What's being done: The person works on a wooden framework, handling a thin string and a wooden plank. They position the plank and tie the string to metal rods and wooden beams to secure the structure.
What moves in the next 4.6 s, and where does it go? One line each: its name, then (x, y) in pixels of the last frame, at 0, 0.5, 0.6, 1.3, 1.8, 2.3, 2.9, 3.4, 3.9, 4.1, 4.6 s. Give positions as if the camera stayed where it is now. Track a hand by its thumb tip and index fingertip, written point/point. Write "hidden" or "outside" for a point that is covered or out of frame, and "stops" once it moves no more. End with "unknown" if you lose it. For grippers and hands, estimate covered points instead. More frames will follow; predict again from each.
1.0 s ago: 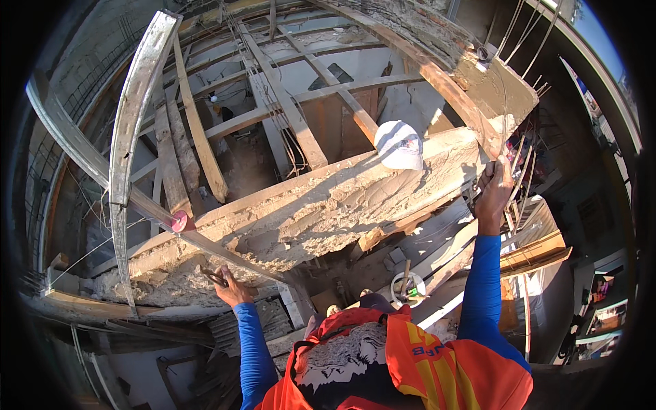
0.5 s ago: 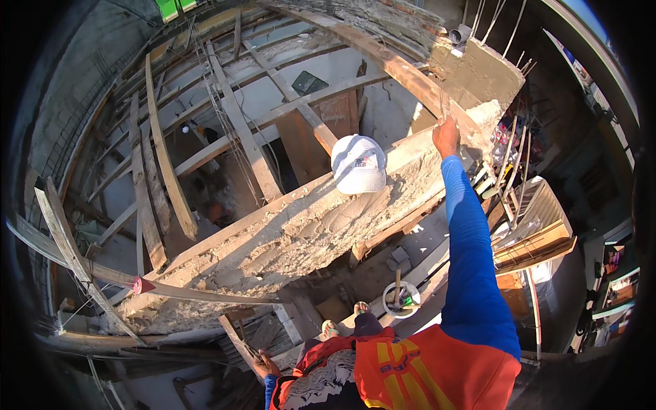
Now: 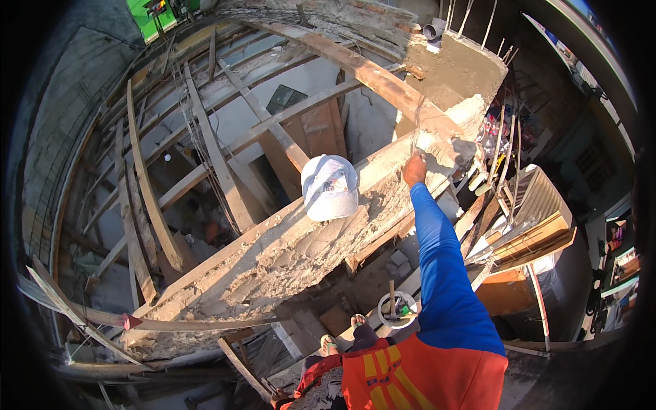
metal pincer pliers: (271, 387) (270, 373) (271, 374) (274, 370) (272, 346) (324, 239) (381, 165) (372, 167) (368, 174) stops
thin tie wire: (416, 133) (418, 134) (421, 134) (416, 136) (414, 150) stops
left hand: (278, 381)/(283, 385) (276, 373)/(279, 377) (277, 373)/(280, 377) (281, 372)/(284, 375) (280, 348)/(281, 350) (339, 251)/(339, 238) (238, 301)/(233, 296) (282, 259)/(278, 249) (289, 345)/(284, 341) (309, 379)/(308, 379) (307, 364)/(307, 364)
right hand: (411, 159)/(412, 153) (415, 163)/(423, 156) (419, 161)/(427, 154) (411, 166)/(422, 160) (423, 195)/(430, 183) (341, 269)/(347, 232) (402, 164)/(393, 150) (391, 165)/(381, 150) (385, 148)/(374, 133) (365, 171)/(355, 151) (352, 202)/(330, 190)

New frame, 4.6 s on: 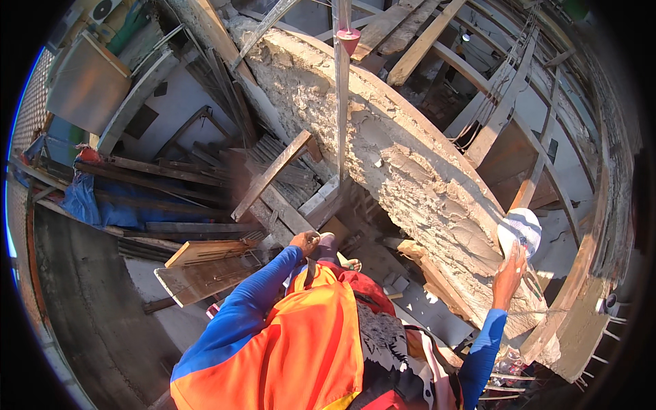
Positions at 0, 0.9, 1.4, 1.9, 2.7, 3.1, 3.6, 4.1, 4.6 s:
white baseball cap: (520, 233) (244, 205) (188, 236) (158, 273) (175, 278) (171, 273) (167, 269) stops
left hand: (321, 239)/(319, 236) (241, 225)/(267, 218) (172, 256)/(175, 249) (173, 307)/(168, 306) (183, 306)/(186, 310) (211, 261)/(212, 261) (336, 163)/(336, 160) (407, 118)/(405, 108) (410, 119)/(408, 109)
right hand: (506, 265)/(517, 244) (281, 197)/(256, 194) (228, 207)/(208, 211) (161, 236)/(151, 241) (263, 206)/(260, 202) (338, 183)/(334, 175) (462, 172)/(472, 165) (456, 172)/(467, 168) (429, 95)/(435, 89)

